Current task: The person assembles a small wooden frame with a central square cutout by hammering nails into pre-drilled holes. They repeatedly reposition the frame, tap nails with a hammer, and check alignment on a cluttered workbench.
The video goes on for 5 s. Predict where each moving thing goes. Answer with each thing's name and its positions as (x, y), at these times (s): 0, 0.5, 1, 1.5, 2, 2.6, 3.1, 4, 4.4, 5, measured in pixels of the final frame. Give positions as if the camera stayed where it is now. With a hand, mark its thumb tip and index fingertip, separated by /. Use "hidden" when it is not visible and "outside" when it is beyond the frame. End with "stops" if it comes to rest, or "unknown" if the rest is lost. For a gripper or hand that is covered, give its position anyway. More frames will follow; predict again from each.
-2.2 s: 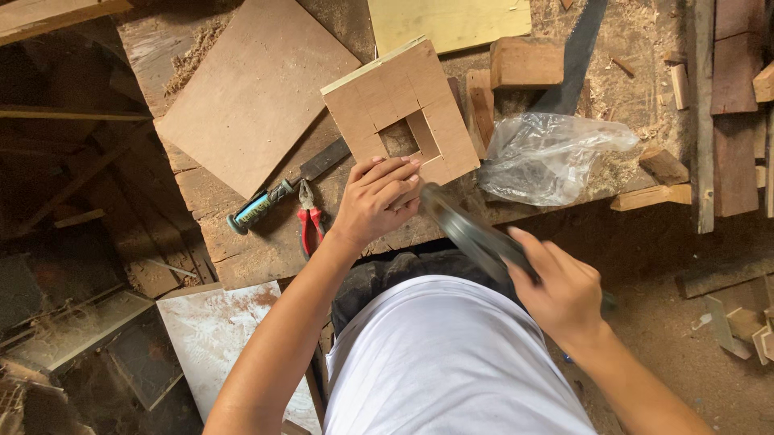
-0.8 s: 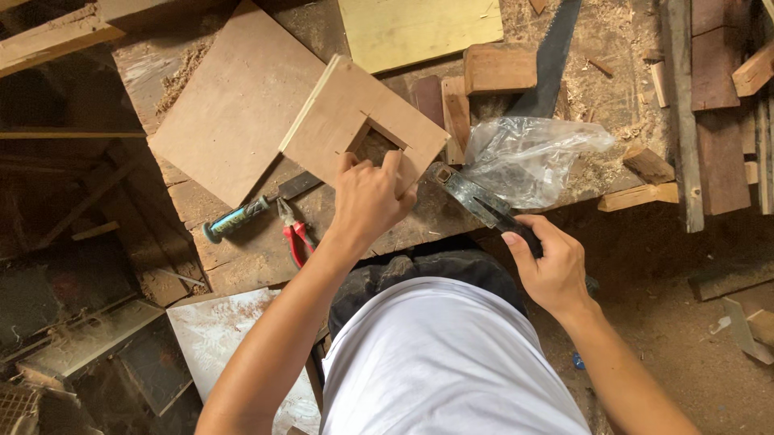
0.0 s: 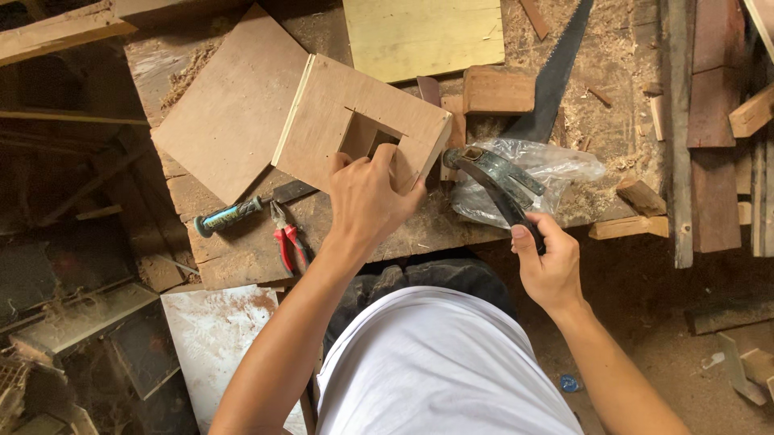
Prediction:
small plywood box frame with square cutout: (362, 130) (355, 189) (376, 193) (367, 187) (364, 189) (361, 191) stops
claw hammer with black handle: (510, 208) (508, 196) (516, 211) (510, 241) (507, 248) (506, 246) (497, 232) (510, 225) (512, 215) (513, 241)
left hand: (420, 181)/(396, 161) (431, 191)/(387, 188) (427, 187)/(404, 185) (437, 126)/(421, 128) (428, 125)/(413, 129) (429, 122)/(416, 127) (426, 122)/(417, 123) (429, 136)/(417, 140) stops
right hand: (513, 227)/(519, 220) (512, 212)/(515, 204) (523, 222)/(532, 212) (510, 246)/(521, 235) (504, 256)/(519, 244) (487, 256)/(508, 237) (482, 245)/(503, 227) (491, 246)/(505, 222) (490, 235)/(512, 215) (508, 251)/(525, 234)

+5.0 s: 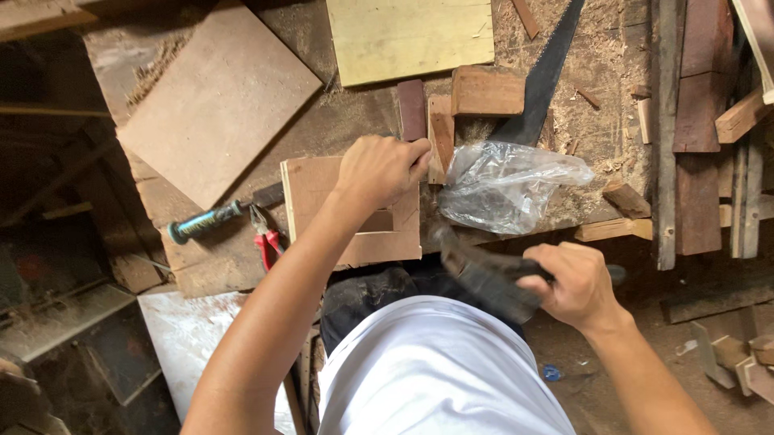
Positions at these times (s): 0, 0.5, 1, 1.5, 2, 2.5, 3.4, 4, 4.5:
claw hammer with black handle: (518, 268) (500, 259) (494, 273) (493, 269) (513, 285) (490, 291) (484, 291) (478, 300) (490, 287)
right hand: (513, 280)/(529, 260) (474, 277)/(489, 252) (472, 285)/(486, 261) (469, 284)/(489, 266) (513, 292)/(513, 294) (476, 289)/(480, 291) (461, 308)/(485, 292) (473, 309)/(491, 303) (472, 289)/(481, 292)

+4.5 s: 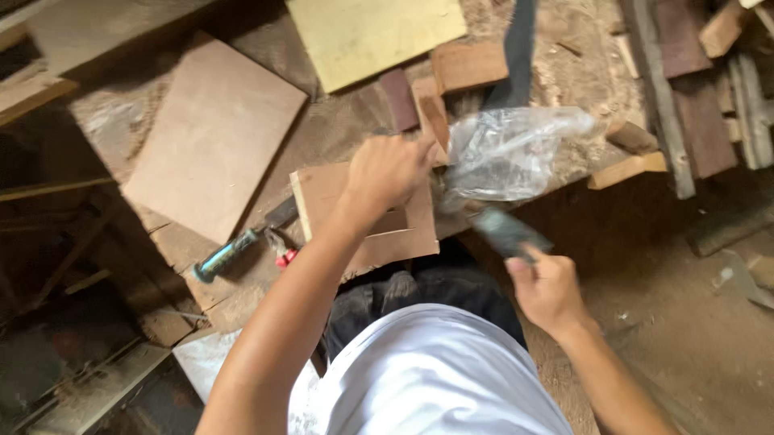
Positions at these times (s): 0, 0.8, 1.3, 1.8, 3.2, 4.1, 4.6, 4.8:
small plywood box frame with square cutout: (366, 215) (362, 212) (364, 212) (367, 211) (399, 223) (389, 229) (392, 222) (392, 223)
claw hammer with black handle: (522, 248) (515, 252) (518, 242) (518, 231) (547, 218) (439, 205) (433, 199) (434, 198)
left hand: (434, 149)/(422, 148) (435, 150)/(418, 160) (434, 154)/(422, 158) (433, 153)/(418, 166) (398, 131)/(385, 140) (314, 213)/(318, 184) (347, 190)/(347, 175) (345, 192)/(346, 175)
right hand: (505, 254)/(514, 255) (492, 264)/(517, 249) (495, 258)/(516, 234) (493, 256)/(515, 236) (541, 230)/(533, 219) (438, 219)/(446, 201) (429, 210)/(435, 201) (431, 209)/(439, 195)

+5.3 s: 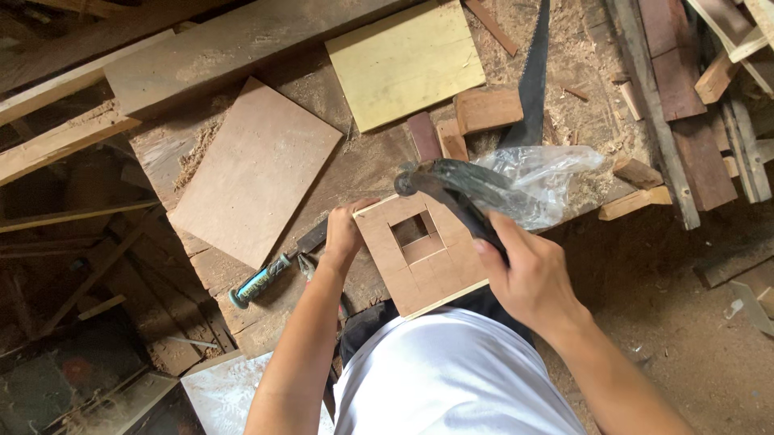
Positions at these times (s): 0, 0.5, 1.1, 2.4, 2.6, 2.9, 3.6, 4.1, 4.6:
claw hammer with black handle: (478, 222) (459, 241) (482, 217) (478, 226) (504, 212) (469, 235) (489, 225) (468, 230) (465, 228)
left hand: (374, 218)/(377, 200) (376, 215)/(377, 201) (374, 216)/(378, 202) (402, 211)/(387, 195) (395, 211)/(374, 191) (392, 207)/(381, 202) stops
right hand: (482, 242)/(490, 214) (467, 263)/(467, 225) (480, 240)/(489, 211) (470, 219)/(459, 224) (495, 207)/(484, 212) (461, 227)/(459, 236) (476, 217)/(469, 224) (458, 223)/(464, 228) (457, 220)/(460, 227)

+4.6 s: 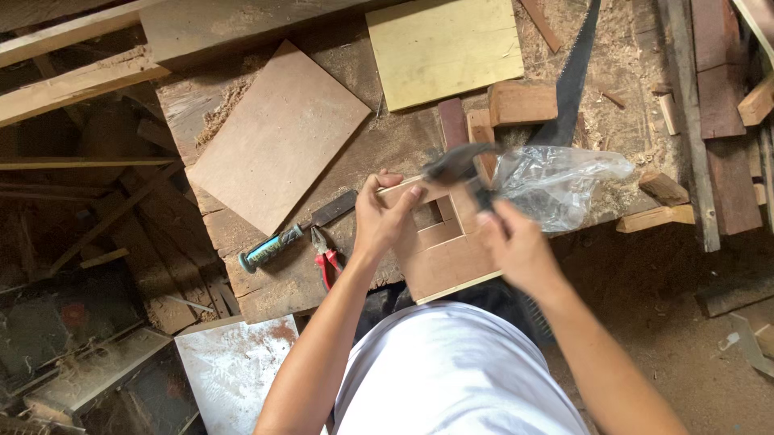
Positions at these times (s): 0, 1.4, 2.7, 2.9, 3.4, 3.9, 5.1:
small plywood box frame with square cutout: (440, 237) (439, 232) (441, 227) (438, 227) (436, 221) (440, 224) (434, 221)
claw hammer with black handle: (496, 222) (495, 231) (505, 225) (493, 229) (498, 207) (493, 213) (486, 212)
left hand: (417, 191)/(400, 185) (402, 181)/(397, 185) (387, 178)/(389, 186) (385, 178)/(387, 184) (383, 181)/(385, 186) (386, 182)/(389, 184) (389, 179)/(389, 189)
right hand: (488, 213)/(490, 221) (481, 223)/(476, 227) (492, 211)/(485, 222) (484, 211)/(483, 221) (482, 203)/(487, 215) (474, 207)/(480, 200) (477, 207)/(480, 208)

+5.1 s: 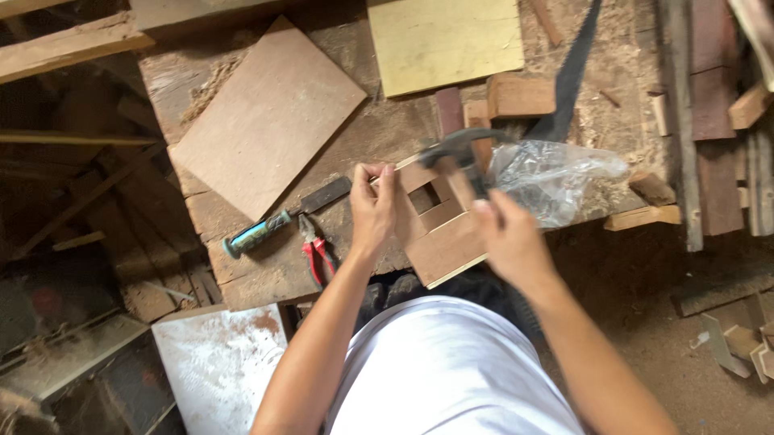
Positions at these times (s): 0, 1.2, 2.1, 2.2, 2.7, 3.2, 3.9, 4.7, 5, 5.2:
small plywood box frame with square cutout: (433, 215) (455, 214) (454, 214) (453, 215) (451, 210) (447, 213) (456, 213) stops
claw hammer with black handle: (489, 208) (552, 177) (377, 157) (371, 164) (371, 171) (362, 173) (350, 118) (354, 162) stops
left hand: (390, 171)/(389, 180) (430, 192)/(401, 169) (426, 189)/(398, 167) (422, 187)/(397, 161) (422, 187)/(405, 166) (418, 185)/(400, 167) (429, 188)/(394, 173) (430, 190)/(384, 161) (430, 185)/(383, 154) (431, 187)/(394, 160)
right hand: (480, 202)/(482, 204) (505, 186)/(514, 169) (340, 183)/(354, 157) (334, 188)/(347, 159) (331, 197)/(346, 174) (325, 196)/(331, 166) (324, 126)/(348, 139) (328, 182)/(348, 186) (311, 185)/(341, 182) (314, 186)/(340, 180)

